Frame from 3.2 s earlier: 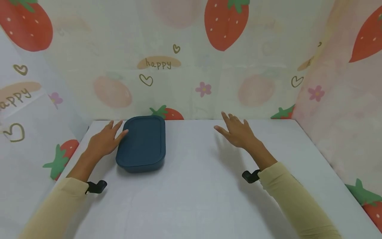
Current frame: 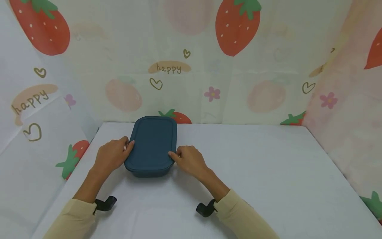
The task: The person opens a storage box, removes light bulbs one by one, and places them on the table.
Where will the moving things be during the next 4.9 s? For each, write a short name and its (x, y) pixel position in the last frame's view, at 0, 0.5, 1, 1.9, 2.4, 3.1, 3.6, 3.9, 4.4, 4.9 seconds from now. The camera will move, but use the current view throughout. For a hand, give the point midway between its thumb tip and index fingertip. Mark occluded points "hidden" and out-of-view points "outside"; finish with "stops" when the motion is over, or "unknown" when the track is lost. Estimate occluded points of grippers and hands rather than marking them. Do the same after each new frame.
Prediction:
dark blue box lid: (152, 142) (162, 142) (176, 147) (200, 157) (204, 164) (202, 179) (201, 185) (201, 188) stops
left hand: (132, 145) (141, 145) (153, 148) (175, 158) (181, 165) (179, 177) (178, 185) (178, 186) (177, 186) (173, 167)
right hand: (172, 155) (183, 155) (196, 162) (221, 173) (225, 178) (221, 190) (222, 197) (222, 199) (221, 194) (213, 168)

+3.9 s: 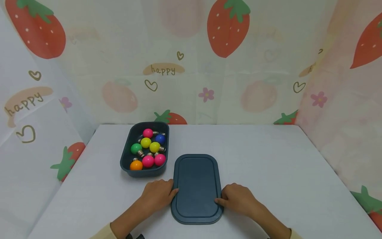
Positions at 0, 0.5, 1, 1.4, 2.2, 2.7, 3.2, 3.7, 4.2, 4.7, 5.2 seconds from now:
left hand: (174, 186) (172, 186) (168, 167) (144, 141) (135, 132) unknown
right hand: (217, 198) (216, 193) (208, 167) (191, 150) (170, 140) (158, 140) (151, 143) (151, 147) (154, 149) (151, 149) (148, 142)

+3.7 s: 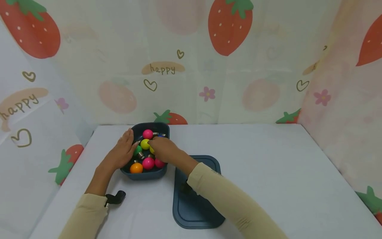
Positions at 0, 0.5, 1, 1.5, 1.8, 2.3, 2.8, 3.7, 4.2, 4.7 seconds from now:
yellow light bulb: (153, 149) (152, 150) (152, 151) (152, 146) (156, 140) (167, 136) (184, 130) (189, 137) stops
right hand: (152, 148) (155, 150) (152, 150) (148, 143) (153, 138) (162, 132) (180, 126) (185, 133) stops

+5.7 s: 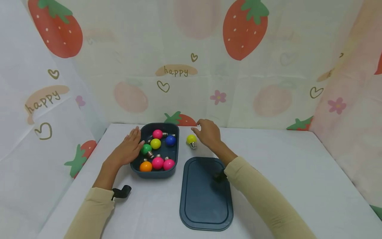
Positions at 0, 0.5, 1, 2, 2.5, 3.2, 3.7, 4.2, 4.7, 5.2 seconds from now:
pink light bulb: (158, 163) (158, 163) (158, 163) (156, 163) (156, 162) (155, 155) (157, 153) (164, 151) (176, 146) (184, 142)
right hand: (191, 126) (166, 134) (157, 154) (155, 160) (155, 160) (155, 154) (157, 151) (164, 148) (175, 144) (183, 141)

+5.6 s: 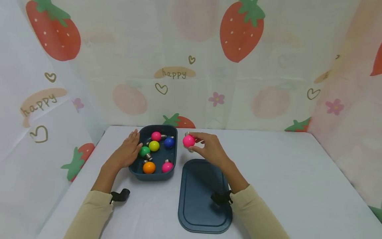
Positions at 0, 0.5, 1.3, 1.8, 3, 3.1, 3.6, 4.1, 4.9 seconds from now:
pink light bulb: (189, 141) (199, 136) (208, 141) (208, 145) (208, 147) stops
right hand: (187, 140) (197, 135) (204, 139) (205, 143) (205, 143) (206, 142) (205, 137) (195, 139) (180, 147)

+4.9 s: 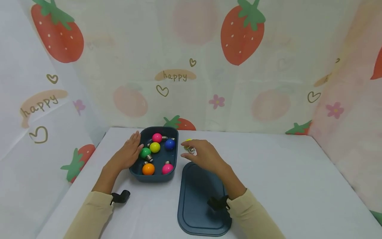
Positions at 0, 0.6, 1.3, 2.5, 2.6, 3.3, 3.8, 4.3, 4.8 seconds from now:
orange light bulb: (148, 169) (148, 169) (148, 169) (148, 168) (148, 167) (160, 160) (175, 156) (188, 150) (198, 146)
right hand: (180, 149) (161, 155) (149, 161) (146, 165) (147, 163) (158, 158) (172, 154) (184, 149) (194, 144)

